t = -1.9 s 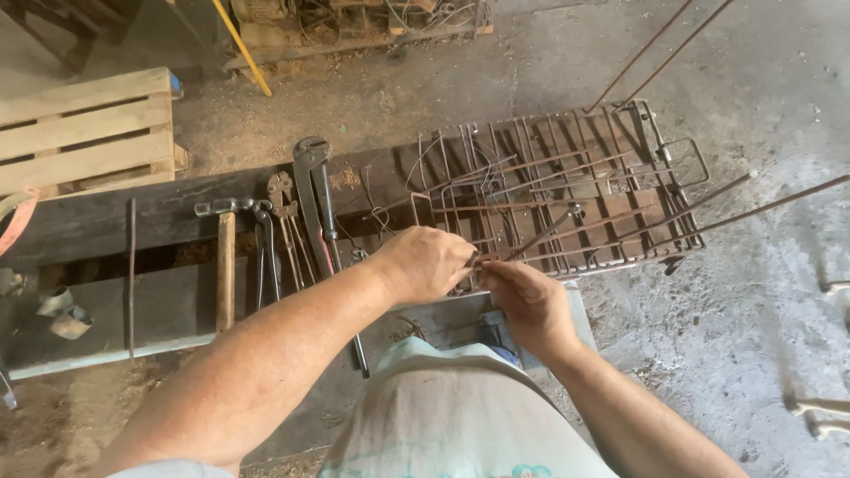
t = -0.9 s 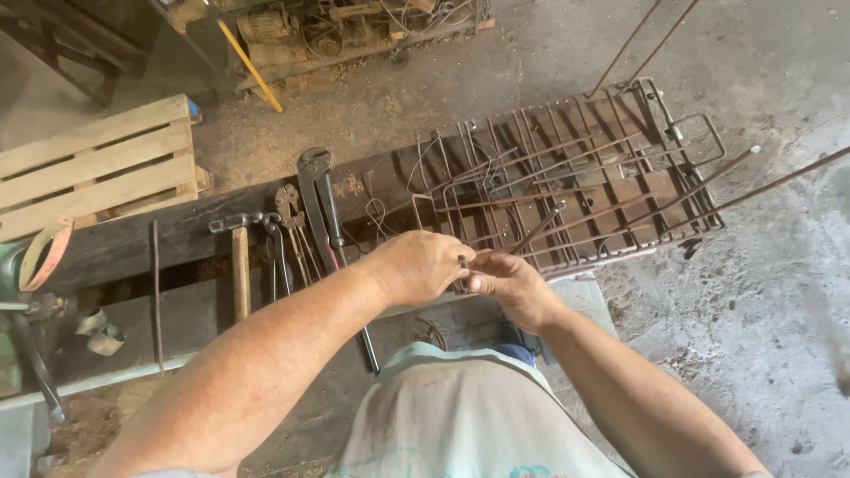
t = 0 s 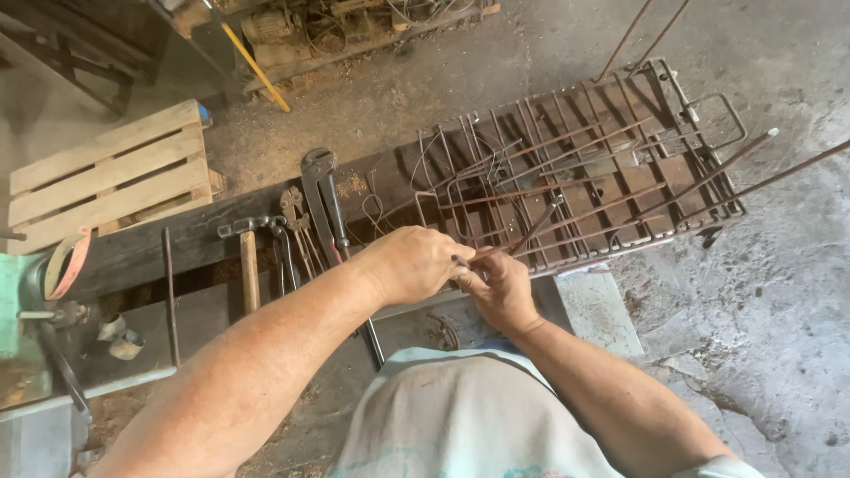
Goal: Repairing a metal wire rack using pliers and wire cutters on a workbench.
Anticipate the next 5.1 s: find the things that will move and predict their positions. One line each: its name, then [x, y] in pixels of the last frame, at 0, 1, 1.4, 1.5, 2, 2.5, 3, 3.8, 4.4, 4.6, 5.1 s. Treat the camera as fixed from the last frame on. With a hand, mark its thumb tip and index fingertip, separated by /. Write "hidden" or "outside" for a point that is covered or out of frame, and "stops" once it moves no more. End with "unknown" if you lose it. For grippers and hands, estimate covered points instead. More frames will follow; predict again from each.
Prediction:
left hand: [467, 266]/[460, 269] [469, 266]/[471, 262] [472, 263]/[483, 261] [476, 264]/[490, 261] [488, 266]/[486, 265] [483, 271]/[496, 258] [489, 269]/[502, 256] [475, 272]/[491, 258] [469, 273]/[476, 267] [466, 273]/[473, 267] [435, 268]/[436, 272]
right hand: [453, 272]/[467, 266] [448, 266]/[452, 269] [467, 269]/[450, 268] [468, 261]/[446, 262] [470, 259]/[463, 252] [474, 259]/[469, 248] [476, 255]/[468, 246] [480, 276]/[480, 267] [502, 276]/[504, 233] [498, 258]/[498, 254] [501, 246]/[507, 252]

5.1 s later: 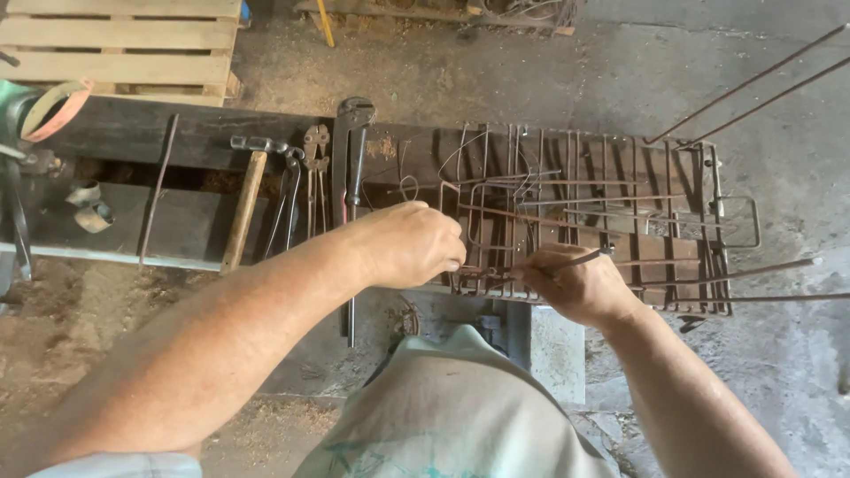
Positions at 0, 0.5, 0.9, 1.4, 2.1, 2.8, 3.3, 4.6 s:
thin piece of tie wire: hidden hidden hidden [474, 269] [474, 290] [477, 294] [485, 294] hidden
left hand: [453, 267]/[451, 271] [451, 262]/[445, 262] [469, 263]/[457, 262] [473, 291]/[472, 308] [464, 319]/[475, 304] [466, 317]/[480, 298] [490, 317]/[502, 314] [492, 290]/[481, 287]
right hand: [520, 269]/[523, 277] [517, 274]/[523, 281] [520, 273]/[527, 284] [521, 274]/[534, 283] [517, 268]/[534, 286] [513, 266]/[537, 286] [512, 271]/[538, 293] [521, 277]/[525, 281]

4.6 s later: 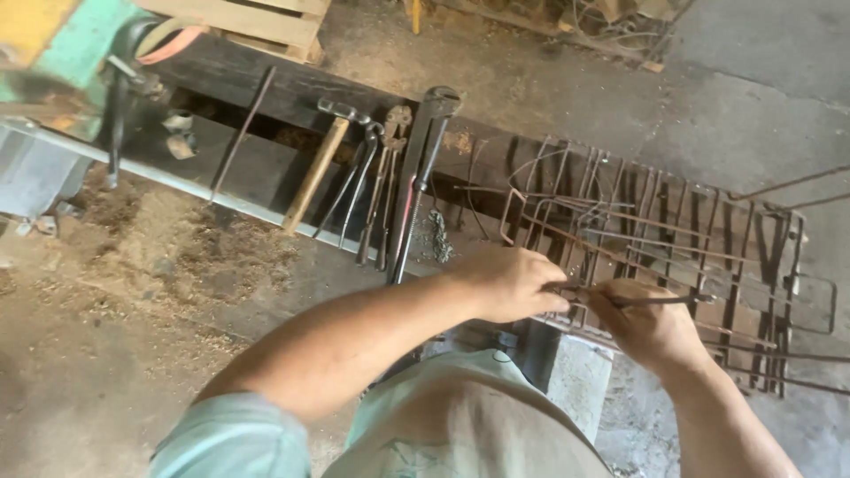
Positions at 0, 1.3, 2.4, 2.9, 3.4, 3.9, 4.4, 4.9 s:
steel pincers: [356, 175] [356, 175] [342, 172] [407, 339] [472, 378] [488, 367] [511, 359] [515, 367]
thin piece of tie wire: hidden hidden hidden hidden [524, 312] [524, 312] [544, 308] [543, 310]
left hand: [562, 305]/[549, 300] [572, 301]/[587, 284] [327, 226]/[329, 204] [409, 381]/[408, 385] [445, 437]/[448, 446] [454, 414]/[468, 377] [466, 418]/[473, 373] [491, 412]/[493, 391]
right hand: [589, 301]/[589, 306] [633, 306]/[636, 311] [629, 312]/[623, 305] [637, 308]/[626, 299] [640, 312]/[635, 305] stops

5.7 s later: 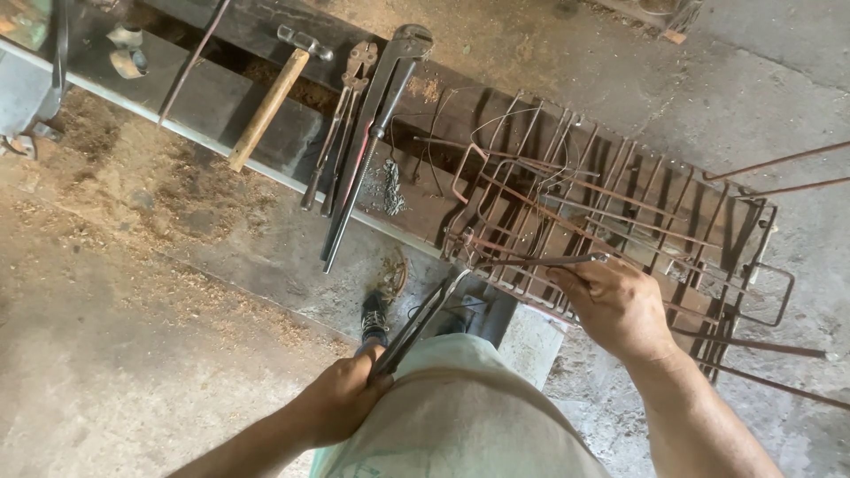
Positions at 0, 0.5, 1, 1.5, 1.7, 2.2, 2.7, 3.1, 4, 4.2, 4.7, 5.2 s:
steel pincers: [422, 319] [419, 319] [420, 321] [418, 321] [416, 322] [346, 282] [305, 134] [311, 104] [306, 111] stops
thin piece of tie wire: [467, 268] [466, 267] [465, 267] [464, 269] [463, 266] hidden hidden hidden [453, 288] [450, 283] hidden hidden
left hand: [391, 378]/[390, 383] [406, 372]/[393, 395] [411, 374]/[398, 393] [403, 371]/[397, 381] [401, 374]/[394, 388] [342, 339]/[348, 346] [297, 175]/[276, 146] [319, 149]/[306, 121] [424, 316]/[440, 304] [421, 290]/[433, 301] [388, 249]/[407, 236] [294, 196]/[301, 191]

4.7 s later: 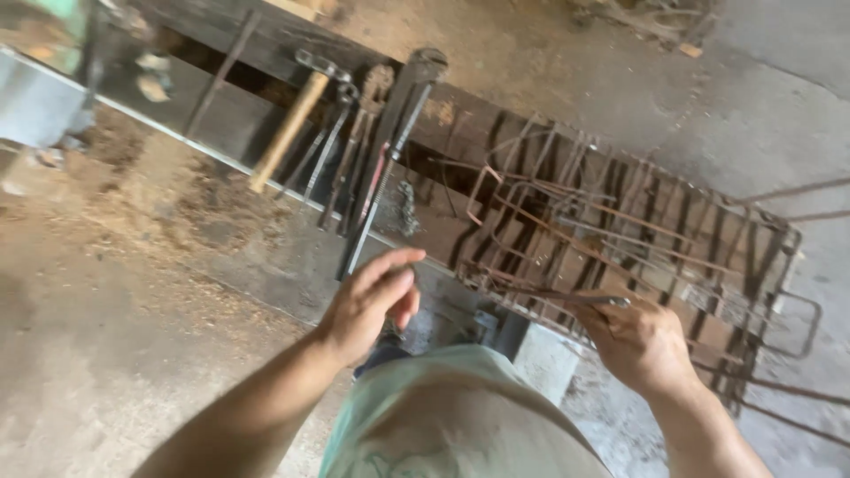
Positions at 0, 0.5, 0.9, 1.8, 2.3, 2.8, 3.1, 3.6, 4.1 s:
bent rusty metal rod: [547, 295] [552, 295] [549, 299] [545, 290] [546, 285] [555, 285] [553, 284] [561, 291] [565, 287]
left hand: [405, 276]/[423, 262] [312, 216]/[319, 211] [344, 139]/[350, 133] [460, 261]/[489, 229] [502, 282]/[523, 271] [501, 280]/[525, 273] [492, 274]/[506, 283] [495, 280]/[513, 279] [502, 280]/[516, 287]
right hand: [578, 313]/[570, 302] [576, 308]/[568, 297] [576, 306]/[566, 288] [572, 300]/[573, 298] [578, 303]/[583, 290] [579, 304]/[599, 300] [602, 315]/[625, 302] [472, 353]/[474, 345] [328, 287]/[330, 269]

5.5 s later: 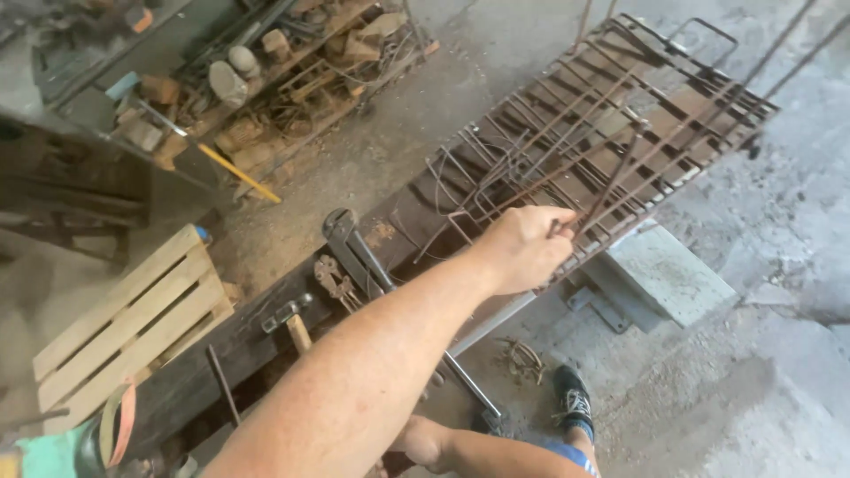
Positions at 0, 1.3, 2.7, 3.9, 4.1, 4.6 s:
steel pincers: hidden [662, 305] [629, 178] [655, 177] stops

